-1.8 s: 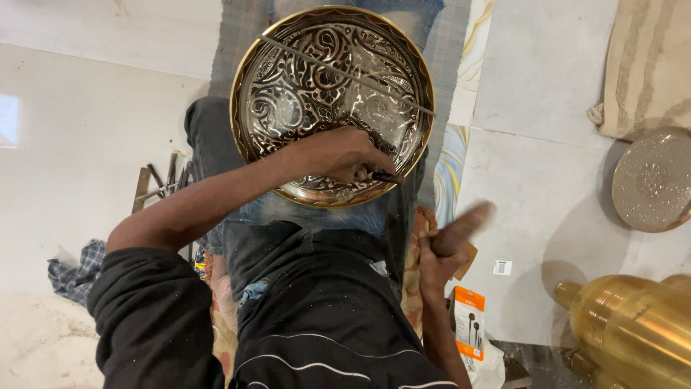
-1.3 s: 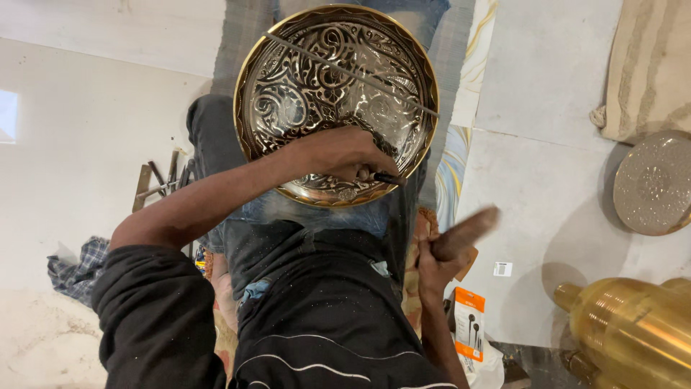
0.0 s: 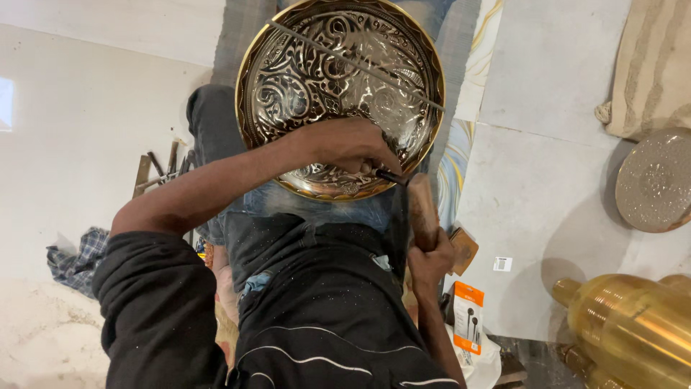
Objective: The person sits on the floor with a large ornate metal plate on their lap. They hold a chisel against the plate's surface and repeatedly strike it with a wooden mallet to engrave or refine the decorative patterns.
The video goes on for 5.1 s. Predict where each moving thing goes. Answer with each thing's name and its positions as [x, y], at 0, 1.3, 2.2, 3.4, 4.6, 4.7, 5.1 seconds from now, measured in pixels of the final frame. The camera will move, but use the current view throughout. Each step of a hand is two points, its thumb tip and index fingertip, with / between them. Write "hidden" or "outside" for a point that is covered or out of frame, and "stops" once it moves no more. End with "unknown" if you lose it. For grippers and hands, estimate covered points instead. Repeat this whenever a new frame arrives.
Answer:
wooden mallet stick: [423, 214] [425, 141] [393, 126] [388, 126] [388, 139] [433, 124] [412, 142]
small dark chisel: [389, 176] [371, 149] stops
left hand: [366, 172]/[405, 174] [349, 162]/[378, 137] [347, 165]/[379, 135] [346, 165]/[378, 134] [345, 162]/[381, 138] stops
right hand: [415, 240]/[425, 231] [411, 194]/[432, 184] [427, 183]/[435, 164] [424, 178]/[430, 158] [425, 190]/[432, 171] [429, 170]/[443, 161] [439, 192]/[444, 178]

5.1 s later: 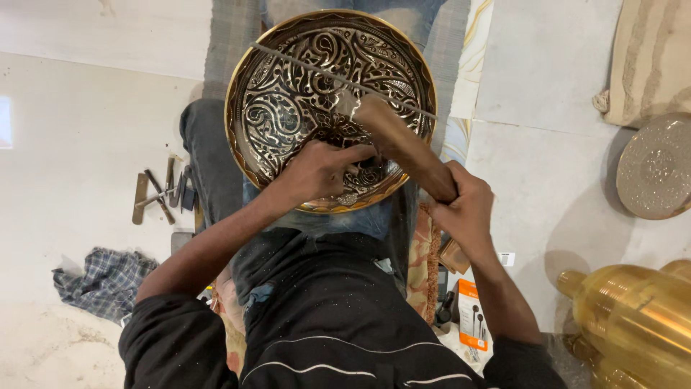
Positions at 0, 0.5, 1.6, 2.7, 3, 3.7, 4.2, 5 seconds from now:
wooden mallet stick: [407, 149] [472, 154] [448, 164] [425, 167] [463, 159] [424, 161] [475, 155] [472, 157]
right hand: [436, 198]/[441, 183] [445, 193]/[455, 190] [458, 196]/[470, 196] [460, 203]/[461, 193] [455, 188]/[466, 192] [456, 201]/[460, 189] [442, 193]/[452, 192] [448, 188]/[457, 189]

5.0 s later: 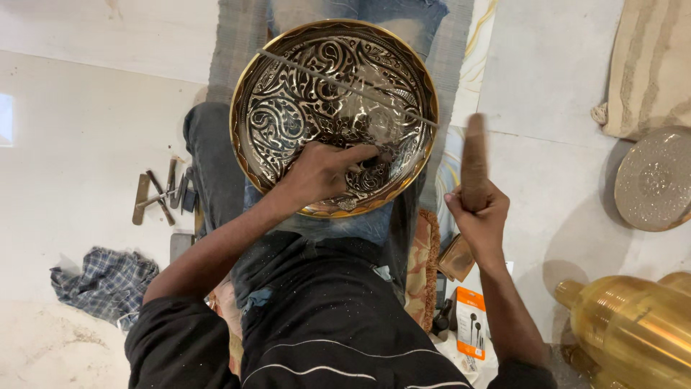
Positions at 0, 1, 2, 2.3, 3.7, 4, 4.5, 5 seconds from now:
wooden mallet stick: [475, 165] [438, 175] [454, 167] [462, 178] [419, 174] [448, 167] [449, 168] [429, 174]
right hand: [450, 196]/[459, 197] [461, 207]/[468, 201] [453, 194]/[459, 190] [445, 197]/[454, 199] [419, 216]/[432, 201] [444, 207]/[456, 201] [462, 206]/[475, 200] [458, 212]/[460, 196]

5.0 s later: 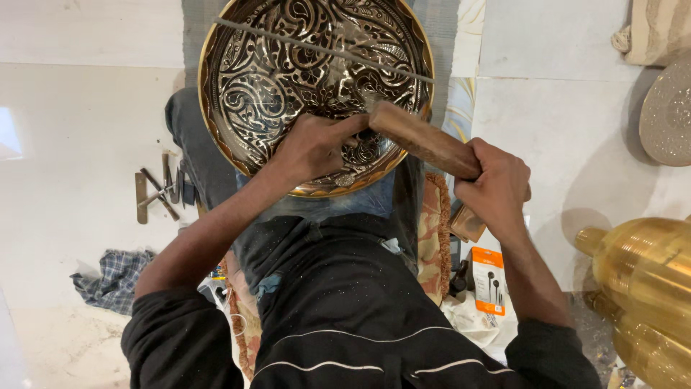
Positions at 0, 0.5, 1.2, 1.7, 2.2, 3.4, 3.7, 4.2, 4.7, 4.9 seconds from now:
wooden mallet stick: [426, 140] [450, 134] [428, 142] [455, 133] [483, 125] [456, 137] [429, 143] [472, 136] [485, 131] [499, 138]
right hand: [461, 178]/[462, 161] [462, 169]/[481, 169] [459, 179]/[466, 167] [453, 163]/[467, 162] [451, 160]/[458, 160] [449, 171]/[458, 168] [450, 186]/[457, 173] [447, 169]/[457, 168] stops

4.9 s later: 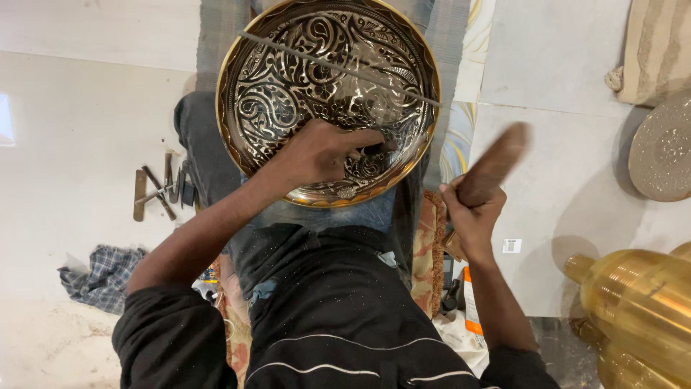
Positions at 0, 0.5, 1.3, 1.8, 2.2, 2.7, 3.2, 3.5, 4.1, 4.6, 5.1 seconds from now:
wooden mallet stick: [493, 165] [458, 160] [445, 158] [442, 164] [428, 161] [470, 160] [428, 167] [435, 161] [459, 157] [452, 158] [427, 202]
small dark chisel: [375, 148] [376, 148] [373, 147] [374, 146] [373, 145] [376, 146] [373, 148] [374, 144] [376, 144] [375, 145] [356, 104]
left hand: [345, 165]/[387, 138] [347, 164]/[386, 138] [351, 158]/[388, 134] [349, 161]/[387, 130] [344, 161]/[383, 129] [342, 160]/[383, 132] [344, 160]/[377, 134] [342, 158]/[380, 131] [342, 155]/[384, 128] [346, 159]/[381, 129] [352, 130]/[364, 88]
right hand: [447, 187]/[453, 189] [448, 186]/[461, 189] [454, 187]/[462, 179] [447, 196]/[456, 189] [448, 202]/[457, 186] [444, 184]/[453, 190] [447, 200]/[459, 196] [448, 198]/[456, 189] [453, 183]/[464, 189] [453, 187]/[466, 191] [389, 215]/[404, 205]

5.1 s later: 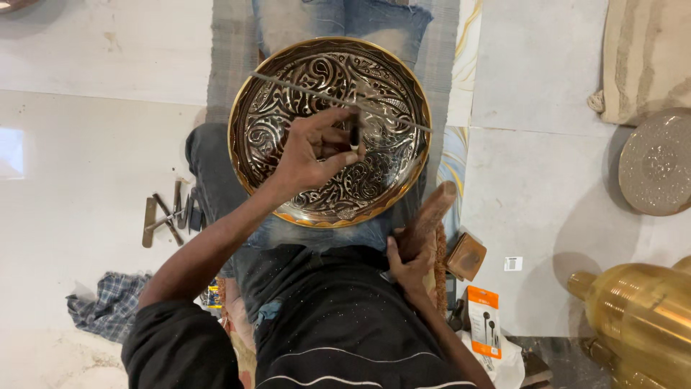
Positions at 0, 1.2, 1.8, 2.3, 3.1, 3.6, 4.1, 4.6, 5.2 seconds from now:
wooden mallet stick: [425, 221] [420, 178] [408, 170] [413, 168] [444, 162] [444, 165] [486, 177] [489, 190] [439, 182]
small dark chisel: [354, 132] [382, 173] [378, 173] stops
left hand: [352, 155]/[361, 118] [348, 177]/[390, 165] [340, 174]/[390, 164] [345, 176]/[393, 158] [345, 177]/[390, 161] [340, 177]/[386, 160] [343, 181]/[388, 157] [338, 184]/[385, 158] [338, 175]/[385, 157]
right hand: [389, 235]/[403, 225] [401, 219]/[416, 214] [413, 210]/[425, 206] [417, 210]/[428, 204] [423, 207]/[432, 199] [423, 203]/[433, 198] [435, 204]/[443, 202] stops

